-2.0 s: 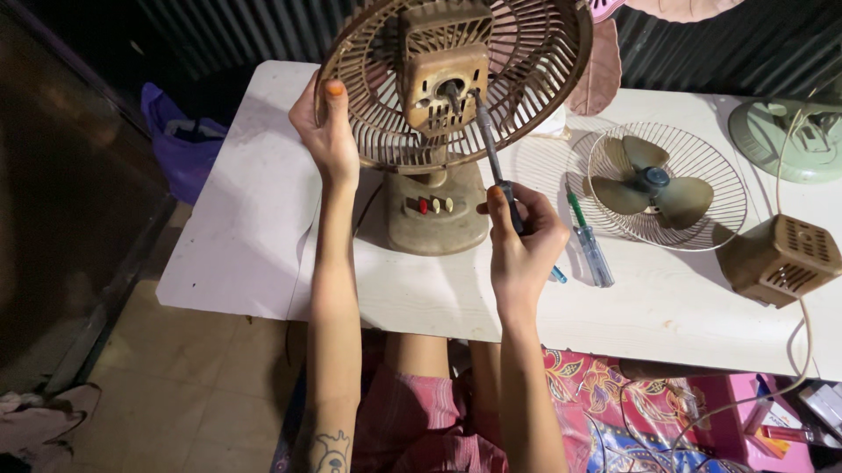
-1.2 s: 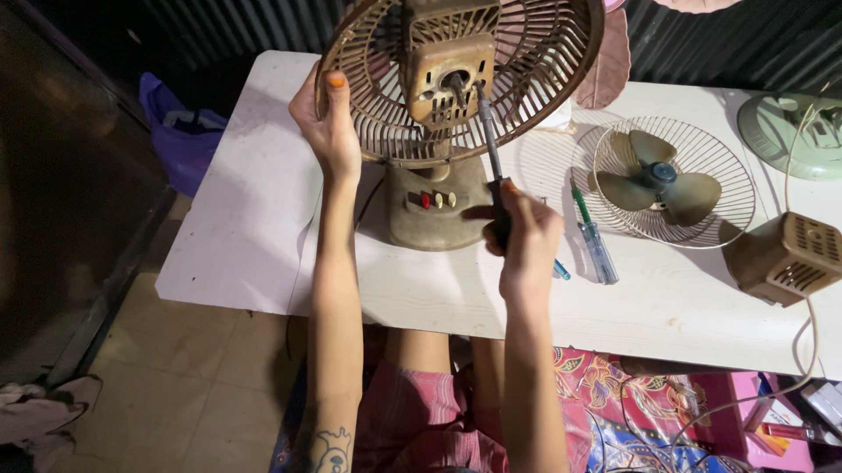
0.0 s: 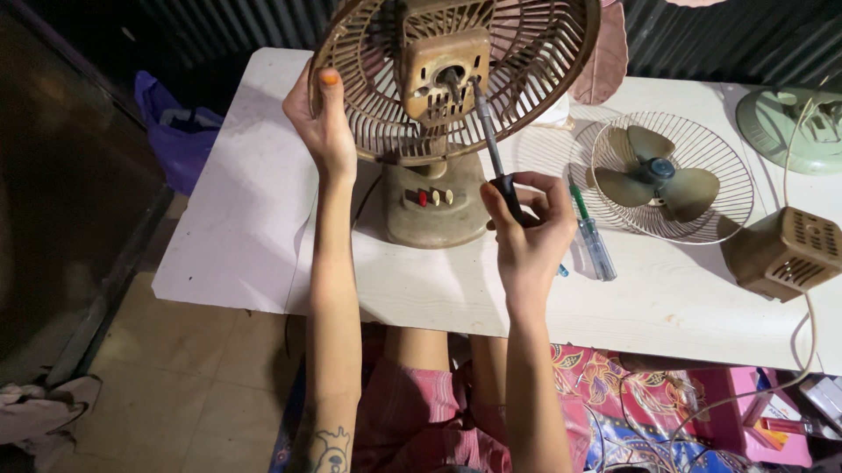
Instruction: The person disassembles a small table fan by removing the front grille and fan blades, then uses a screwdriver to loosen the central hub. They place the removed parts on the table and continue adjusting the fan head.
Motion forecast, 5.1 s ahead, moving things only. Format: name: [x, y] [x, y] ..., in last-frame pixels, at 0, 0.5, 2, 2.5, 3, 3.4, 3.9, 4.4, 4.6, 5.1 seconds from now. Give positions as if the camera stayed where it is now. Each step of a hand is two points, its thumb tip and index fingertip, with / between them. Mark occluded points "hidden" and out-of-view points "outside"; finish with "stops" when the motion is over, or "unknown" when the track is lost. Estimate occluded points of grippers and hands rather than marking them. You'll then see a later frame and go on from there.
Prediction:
right hand: [493, 188]/[510, 185] [515, 181]/[502, 188] [513, 175]/[489, 191] [506, 171]/[491, 201] [491, 180]/[498, 195] [493, 172]/[499, 184] [492, 181]/[505, 179] [492, 175]/[504, 191] [508, 169]/[493, 194] [498, 174]/[507, 181]

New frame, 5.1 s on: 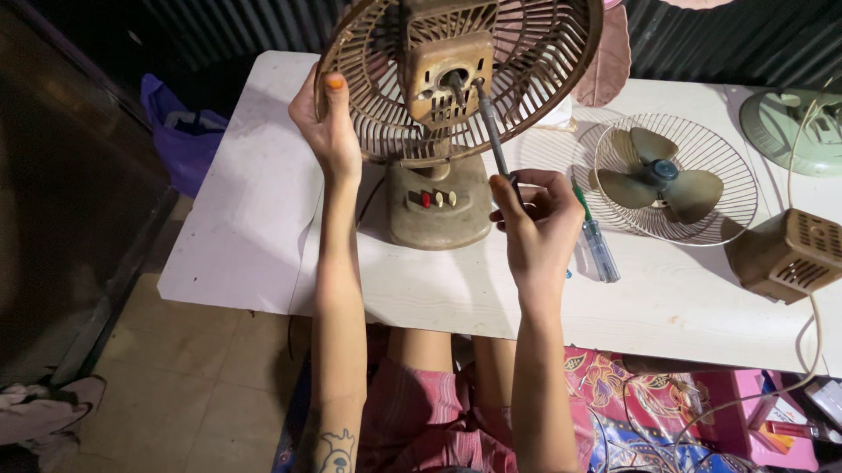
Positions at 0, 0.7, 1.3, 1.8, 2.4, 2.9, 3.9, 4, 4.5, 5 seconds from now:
black-handled screwdriver: [504, 169] [501, 171] [530, 173] [493, 138] [511, 126] [490, 126] [494, 97] [495, 94] [494, 96] [480, 129]
left hand: [335, 76]/[351, 60] [337, 74]/[355, 66] [340, 72]/[357, 64] [345, 74]/[359, 66] [343, 75]/[360, 63] [346, 73]/[363, 66] stops
right hand: [501, 176]/[510, 182] [502, 174]/[500, 175] [493, 171]/[502, 190] [493, 138]/[494, 85] [491, 104]/[502, 78] [482, 98]/[491, 81] [480, 98]/[493, 75] [481, 96]/[496, 75] [476, 93]/[491, 77] [485, 106]/[489, 78]

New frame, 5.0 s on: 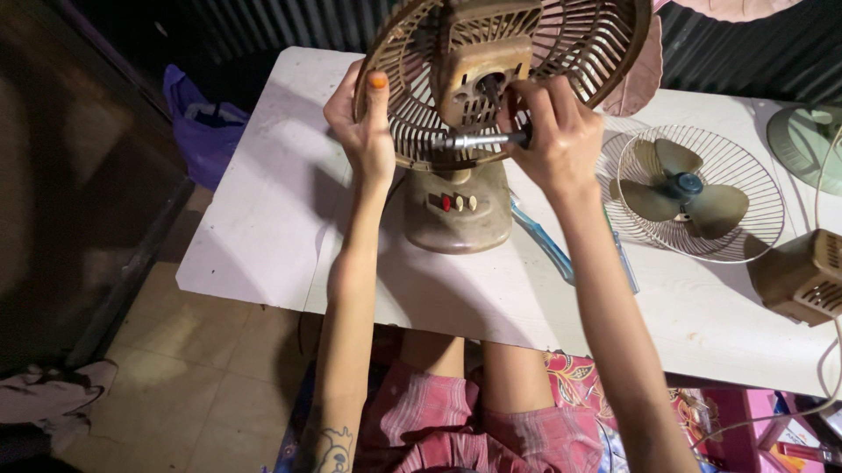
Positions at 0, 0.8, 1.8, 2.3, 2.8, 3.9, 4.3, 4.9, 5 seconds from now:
black-handled screwdriver: [508, 138] [531, 134] [535, 124] [512, 146] [541, 121] [518, 144] [543, 131] [547, 116] [545, 118]
right hand: [513, 114]/[520, 88] [504, 110]/[522, 97] [507, 101]/[524, 80] [505, 109]/[514, 90] [508, 98]/[525, 93] [505, 108]/[522, 89] [506, 95]/[519, 88] [504, 99]/[512, 104] [502, 104]/[512, 106]

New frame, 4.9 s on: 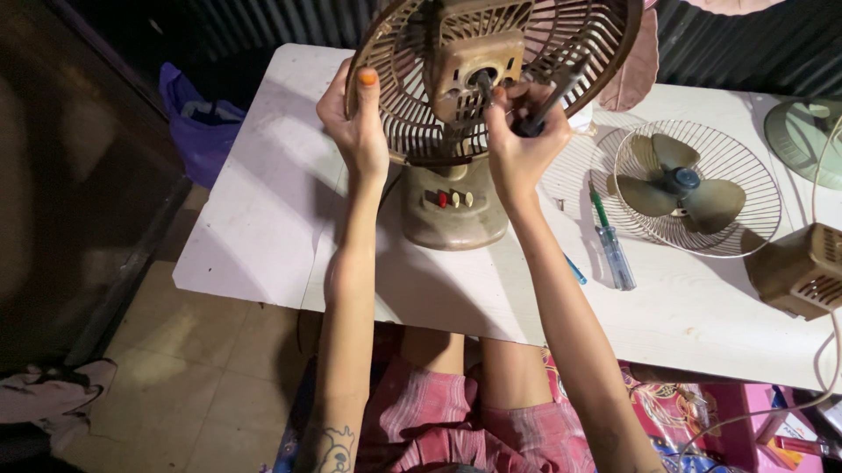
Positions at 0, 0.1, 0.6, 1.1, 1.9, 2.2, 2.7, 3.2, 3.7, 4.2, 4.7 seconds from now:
black-handled screwdriver: [542, 110] [540, 113] [585, 173] [564, 217] [494, 179] [483, 179] [486, 175] [484, 176] [487, 179] [494, 173] [502, 167]
small metal screw: [505, 87] [502, 92] [554, 204] [556, 204] [560, 205] [560, 205] [560, 205] [560, 205] [560, 205] hidden hidden
left hand: [369, 71]/[382, 65] [369, 70]/[383, 69] [370, 69]/[384, 59] [363, 71]/[373, 49] [375, 68]/[389, 64] [374, 71]/[386, 62] [375, 72]/[387, 62] [376, 73]/[388, 65] [375, 72]/[389, 65] [373, 68]/[385, 68] [377, 74]/[394, 67]
right hand: [498, 94]/[507, 99] [497, 99]/[506, 101] [559, 195]/[557, 196] [558, 231]/[572, 233] [502, 185]/[472, 183] [489, 183]/[461, 183] [493, 183]/[466, 178] [490, 184]/[463, 181] [508, 175]/[475, 197] [515, 176]/[473, 191] [496, 182]/[522, 192]

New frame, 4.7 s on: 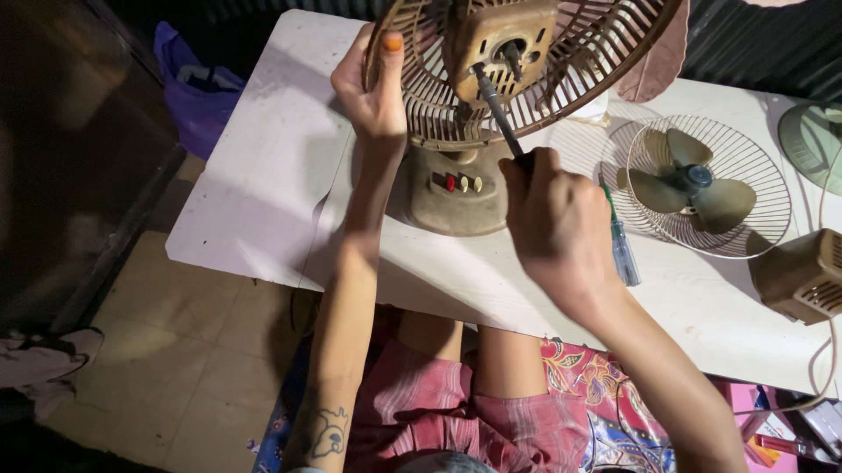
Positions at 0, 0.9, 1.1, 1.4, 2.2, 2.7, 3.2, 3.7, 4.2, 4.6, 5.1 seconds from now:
left hand: [393, 44]/[410, 39] [390, 43]/[407, 37] [389, 39]/[406, 36] [389, 40]/[406, 41] [388, 41]/[407, 47] [388, 42]/[407, 45] [388, 39]/[405, 37] [386, 43]/[403, 52] [388, 42]/[404, 57] [388, 42]/[407, 49] [387, 41]/[406, 49]
right hand: [510, 170]/[536, 182] [527, 172]/[495, 189] [514, 175]/[535, 159] [521, 180]/[530, 182] [510, 175]/[531, 197] [501, 181]/[530, 183] [499, 173]/[541, 174] [503, 170]/[527, 182] [510, 177]/[532, 183] [506, 178]/[534, 191] [506, 182]/[528, 193]

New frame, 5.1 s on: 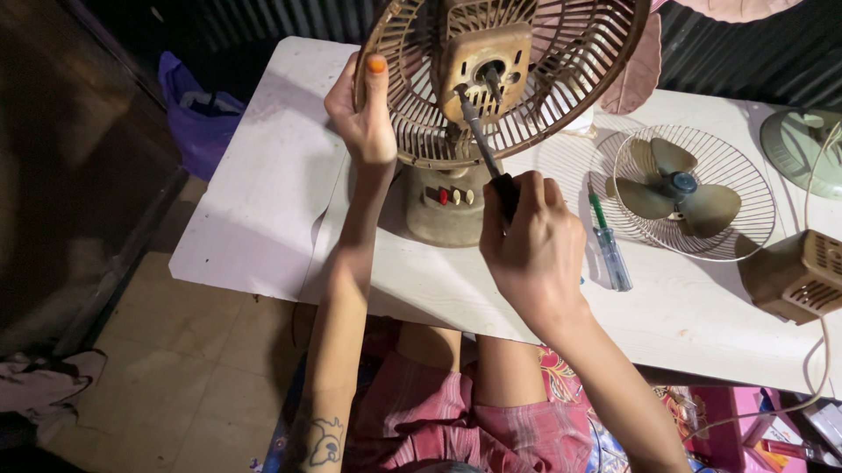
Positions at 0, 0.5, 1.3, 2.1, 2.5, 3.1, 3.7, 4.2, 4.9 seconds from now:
black-handled screwdriver: [497, 175] [503, 169] [507, 169] stops
left hand: [376, 61]/[394, 68] [375, 59]/[391, 76] [372, 61]/[393, 61] [374, 61]/[392, 68] [373, 61]/[392, 76] [370, 63]/[389, 79] [370, 60]/[387, 85] [369, 62]/[391, 75] [370, 62]/[387, 84]
right hand: [492, 188]/[514, 198] [502, 188]/[522, 190] [497, 189]/[516, 200] [504, 180]/[520, 178] [496, 184]/[521, 190] [507, 185]/[524, 177] [515, 186]/[529, 170] [514, 183]/[530, 170] [504, 178]/[529, 175]

